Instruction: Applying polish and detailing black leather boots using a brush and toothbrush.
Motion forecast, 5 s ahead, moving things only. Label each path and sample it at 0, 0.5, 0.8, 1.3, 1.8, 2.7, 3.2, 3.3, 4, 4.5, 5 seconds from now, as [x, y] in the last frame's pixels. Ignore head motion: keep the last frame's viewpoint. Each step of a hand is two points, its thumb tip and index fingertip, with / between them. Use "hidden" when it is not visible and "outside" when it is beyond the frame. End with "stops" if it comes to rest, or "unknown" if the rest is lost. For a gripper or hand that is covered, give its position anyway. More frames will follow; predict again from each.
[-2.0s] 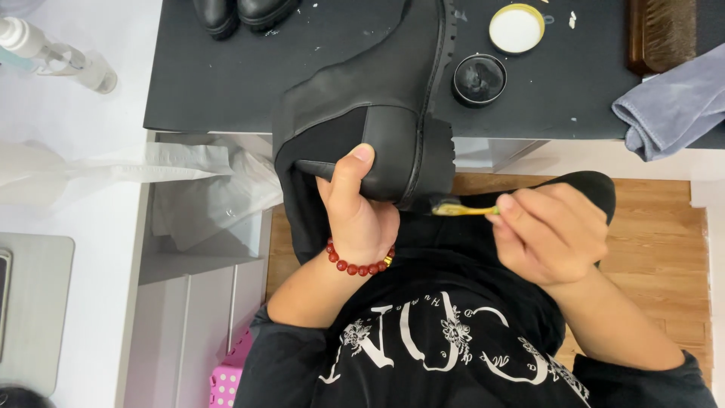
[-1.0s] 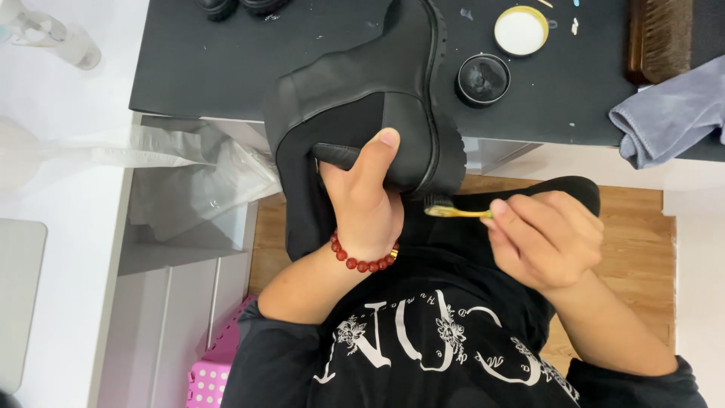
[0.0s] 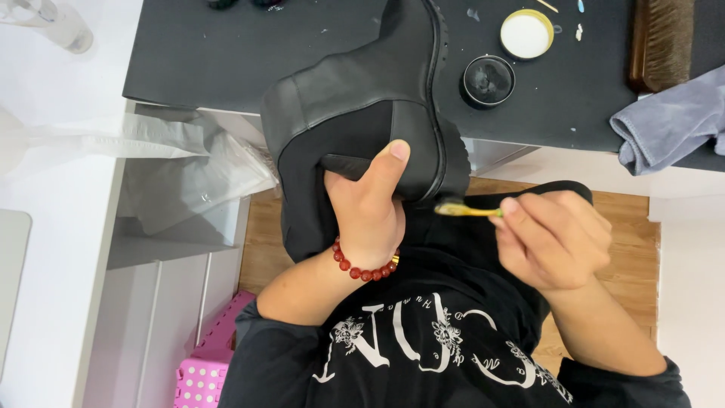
tall black leather boot: [374, 102] [384, 121] [386, 141] [394, 152] [387, 144] [405, 150] [412, 157] [413, 157] [406, 157] [406, 165] [398, 185]
yellow and green toothbrush: [489, 212] [481, 237] [492, 236] [496, 232] [513, 212] [502, 220] [533, 204] [529, 193] [575, 157] [578, 161] [571, 161]
left hand: [398, 152]/[391, 140] [394, 178]/[386, 142] [370, 231]/[370, 173] [367, 254]/[379, 191] [356, 251]/[360, 178] [360, 255]/[364, 168] [356, 246]/[365, 156] [357, 245]/[370, 155] [349, 245]/[368, 182] [338, 241]/[353, 186] [335, 248]/[353, 183]
right hand: [488, 213]/[497, 207] [497, 221]/[508, 211] [514, 203]/[527, 191] [510, 209]/[524, 200] [518, 198]/[533, 189] [533, 188]/[548, 179] [565, 169]/[585, 164] [538, 202]/[551, 190] [569, 171]/[582, 165] [586, 175]/[599, 167] [599, 157]/[604, 148]

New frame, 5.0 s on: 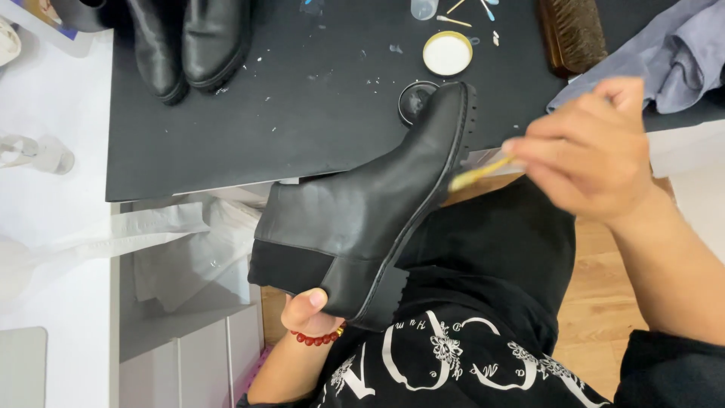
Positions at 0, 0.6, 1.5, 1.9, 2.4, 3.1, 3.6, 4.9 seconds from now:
tall black leather boot: [360, 221] [351, 217] [365, 191] [345, 168] [322, 135] [321, 138] [323, 154] [289, 137]
yellow and green toothbrush: [498, 165] [506, 134] [461, 222] [440, 257] [453, 193] [456, 162] [450, 173] [453, 223]
left hand: [315, 295]/[319, 230] [319, 293]/[326, 232] [360, 275]/[353, 221] [356, 241]/[339, 191] [341, 191]/[323, 149] [327, 203]/[310, 159] [329, 222]/[301, 173] [289, 184]/[268, 137]
right hand: [523, 156]/[520, 147] [500, 163]/[502, 157] [479, 210]/[477, 199] [465, 227]/[454, 213] [470, 187]/[468, 178] [472, 183]/[473, 169] [461, 200]/[458, 186] [445, 228]/[444, 219]

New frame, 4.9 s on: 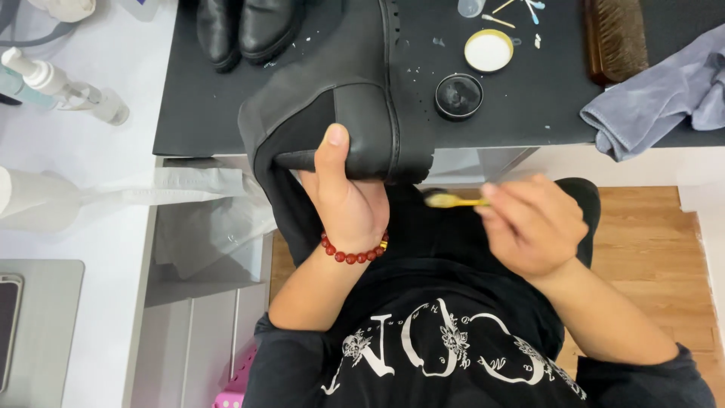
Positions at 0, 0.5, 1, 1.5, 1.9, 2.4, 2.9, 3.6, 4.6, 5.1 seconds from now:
tall black leather boot: [338, 96] [353, 110] [343, 169] [374, 177] [389, 178] [392, 173] [394, 172] [394, 172] [319, 111] [320, 71]
yellow and green toothbrush: [476, 203] [464, 182] [470, 131] [507, 98] [500, 108] [461, 124] [465, 155] [461, 156] [402, 122] [466, 93]
left hand: [333, 137]/[317, 95] [265, 90]/[351, 71] [320, 208]/[275, 113] [360, 175]/[349, 161] [371, 158]/[366, 166] [380, 179]/[362, 178] [385, 183]/[362, 178] [383, 177]/[367, 175] [333, 101]/[278, 84] [310, 57]/[269, 66]
right hand: [466, 208]/[468, 196] [413, 160]/[438, 72] [412, 215]/[423, 88] [482, 157]/[481, 83] [513, 127]/[496, 106] [480, 123]/[470, 107] [478, 146]/[471, 124] [485, 138]/[472, 115] [417, 114]/[416, 96] [443, 110]/[441, 89]

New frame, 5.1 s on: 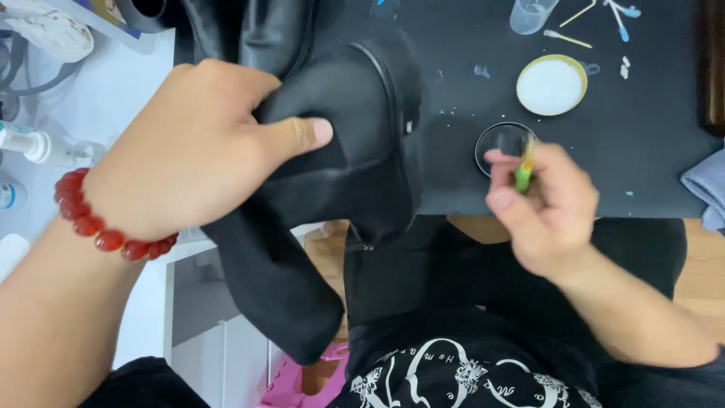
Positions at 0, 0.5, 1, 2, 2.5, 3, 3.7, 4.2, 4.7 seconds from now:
tall black leather boot: [328, 164] [337, 156] [358, 225] [408, 322] [413, 325] [406, 316] [378, 301] [375, 283] [372, 287]
yellow and green toothbrush: [524, 170] [397, 246] [520, 243] [512, 243] [547, 278] [513, 247] [480, 250] [469, 247] [472, 257]
left hand: [315, 153]/[266, 164] [287, 69]/[324, 48] [249, 238]/[285, 222] outside/[303, 368] outside/[337, 400] outside/[325, 375] [285, 392]/[307, 350] [238, 321]/[281, 306] [241, 349]/[281, 323]
right hand: [490, 190]/[490, 161] [393, 218]/[378, 197] [476, 230]/[478, 181] [526, 255]/[549, 227] [549, 263]/[571, 233] [523, 257]/[541, 237] [478, 253]/[493, 243] [476, 254]/[487, 243] [476, 262]/[483, 257]

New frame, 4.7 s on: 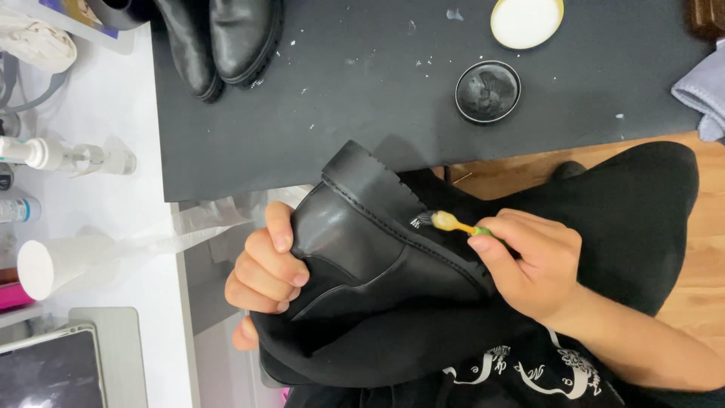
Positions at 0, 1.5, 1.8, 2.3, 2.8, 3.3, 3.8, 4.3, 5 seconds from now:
tall black leather boot: [368, 266] [358, 267] [356, 265] [391, 284] [419, 304] [384, 296] [360, 257] [362, 242] [376, 257]
yellow and green toothbrush: [467, 228] [461, 226] [458, 227] [508, 241] [489, 170] [500, 190] [493, 195] [495, 174] [490, 188]
left hand: [246, 335]/[282, 308] [275, 345]/[301, 316] [261, 342]/[293, 313] [293, 393]/[318, 349] outside/[325, 366] [275, 371]/[298, 334] [248, 288]/[280, 274] [241, 254]/[277, 248] [286, 317]/[313, 289]
right hand: [471, 232]/[478, 226] [469, 220]/[483, 210] [471, 224]/[484, 210] [519, 199]/[535, 174] [519, 180]/[540, 162] [519, 195]/[527, 182] [500, 190]/[517, 176] [498, 182]/[513, 176] [490, 187]/[508, 177]

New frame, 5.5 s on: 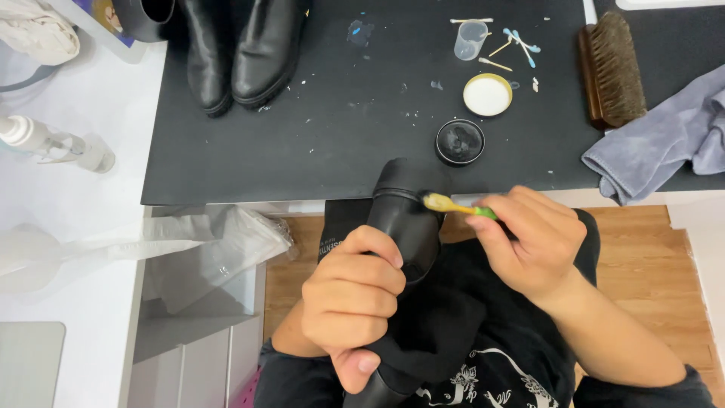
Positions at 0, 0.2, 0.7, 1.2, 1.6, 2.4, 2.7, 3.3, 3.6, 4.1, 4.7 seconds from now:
tall black leather boot: [408, 255] [402, 257] [373, 244] [351, 225] [348, 222] [335, 217] [328, 221] [333, 217] [320, 208] [332, 205] [329, 201]
yellow and green toothbrush: [467, 210] [468, 223] [466, 216] [459, 213] [463, 232] [473, 263] [469, 282] [455, 252] [513, 243] [450, 305] [486, 303]
left hand: [372, 359]/[368, 323] [370, 365]/[364, 327] [335, 315]/[335, 286] [243, 189]/[268, 197] [255, 179]/[278, 194] [235, 188]/[259, 199] [222, 195]/[249, 207] [226, 193]/[249, 203] [220, 189]/[239, 196] [231, 172]/[255, 183] [224, 179]/[246, 186]
right hand: [469, 212]/[479, 207] [468, 225]/[479, 219] [469, 223]/[475, 218] [472, 220]/[479, 208] [475, 230]/[485, 217] [480, 269]/[489, 251] [478, 276]/[486, 261] [466, 262]/[473, 253] [534, 232]/[470, 245] [470, 295]/[432, 245] [471, 302]/[444, 264]

